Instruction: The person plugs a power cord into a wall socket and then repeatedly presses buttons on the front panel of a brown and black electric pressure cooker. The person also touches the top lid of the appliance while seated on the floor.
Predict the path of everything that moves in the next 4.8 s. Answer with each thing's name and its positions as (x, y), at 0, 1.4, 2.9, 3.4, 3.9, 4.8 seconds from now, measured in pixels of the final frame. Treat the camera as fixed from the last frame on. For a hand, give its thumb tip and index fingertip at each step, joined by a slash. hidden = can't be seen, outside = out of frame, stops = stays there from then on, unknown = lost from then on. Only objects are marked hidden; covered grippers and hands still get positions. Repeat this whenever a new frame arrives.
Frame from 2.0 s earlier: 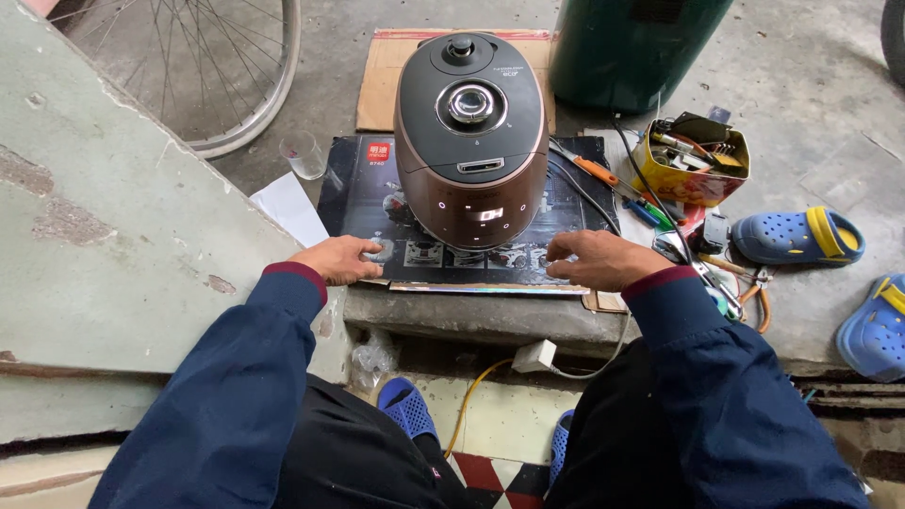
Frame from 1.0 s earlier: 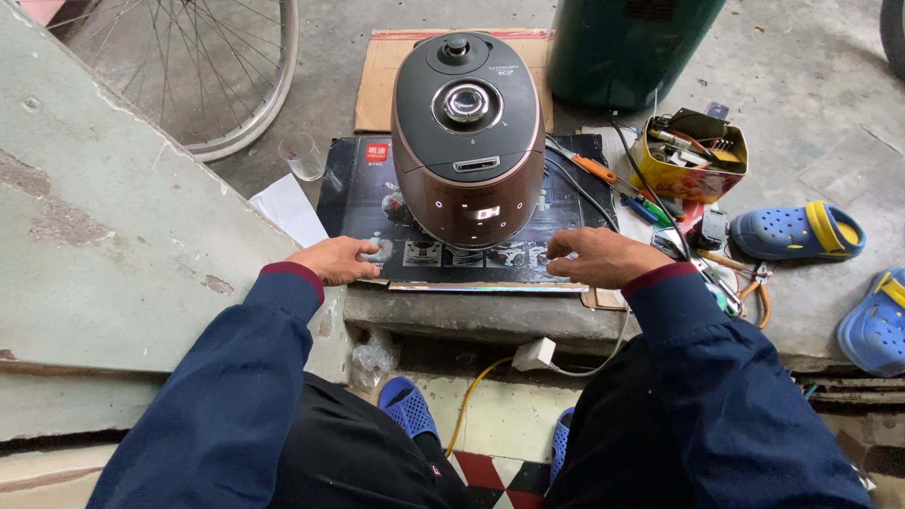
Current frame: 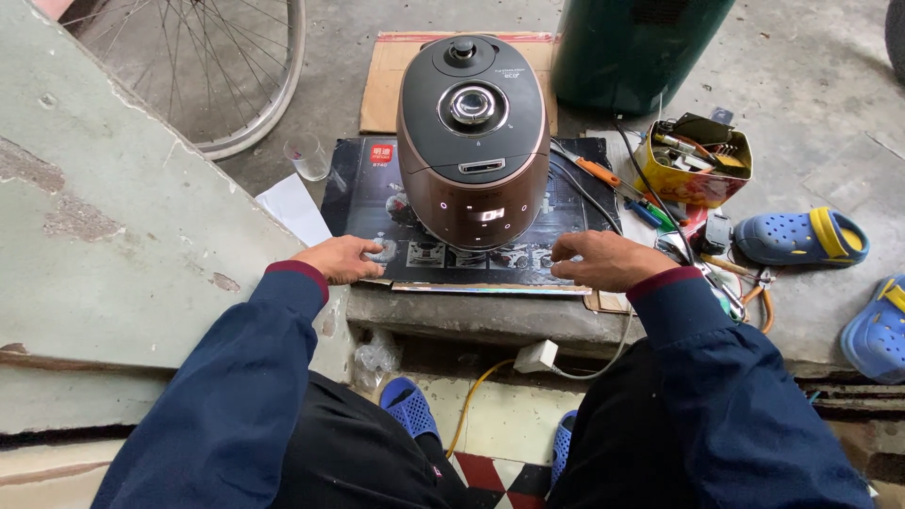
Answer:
left hand: (379, 269)/(379, 250) (380, 260)/(385, 243) (447, 221)/(438, 243) (407, 233)/(403, 246) (412, 245)/(401, 241) (344, 164)/(293, 176)
right hand: (552, 271)/(553, 264) (551, 273)/(551, 265) (565, 262)/(562, 240) (566, 269)/(561, 252) (573, 272)/(566, 258) (617, 304)/(609, 282)

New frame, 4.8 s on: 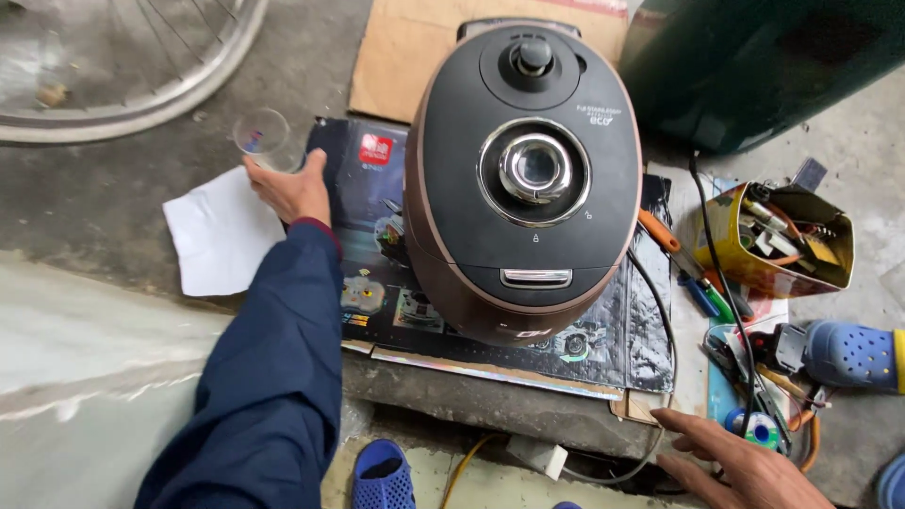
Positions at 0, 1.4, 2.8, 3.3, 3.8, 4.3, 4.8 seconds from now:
clear plastic cup: (266, 140) outside hidden hidden hidden hidden hidden
left hand: (317, 150)/(243, 158) outside unknown
right hand: (664, 461)/(652, 410) outside (598, 504)/(596, 434) (697, 499)/(689, 434) (782, 412)/(782, 465) (635, 402)/(656, 328) (621, 439)/(614, 382)

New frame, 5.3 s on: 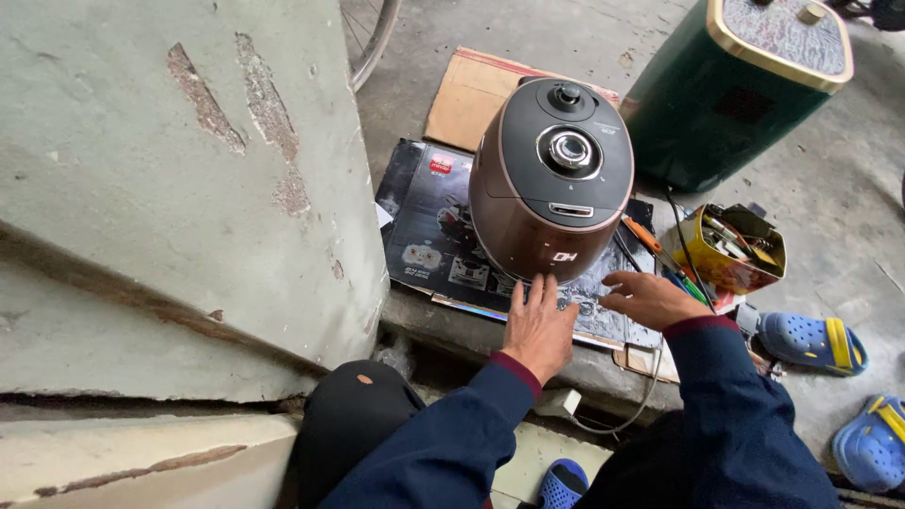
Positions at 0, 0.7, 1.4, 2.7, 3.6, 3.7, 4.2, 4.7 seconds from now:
left hand: (563, 340)/(573, 312) (513, 252)/(478, 214) (516, 219)/(480, 178) (519, 226)/(483, 180) (515, 261)/(481, 183) (513, 264)/(481, 184) (512, 258)/(479, 185) (513, 256)/(482, 183)

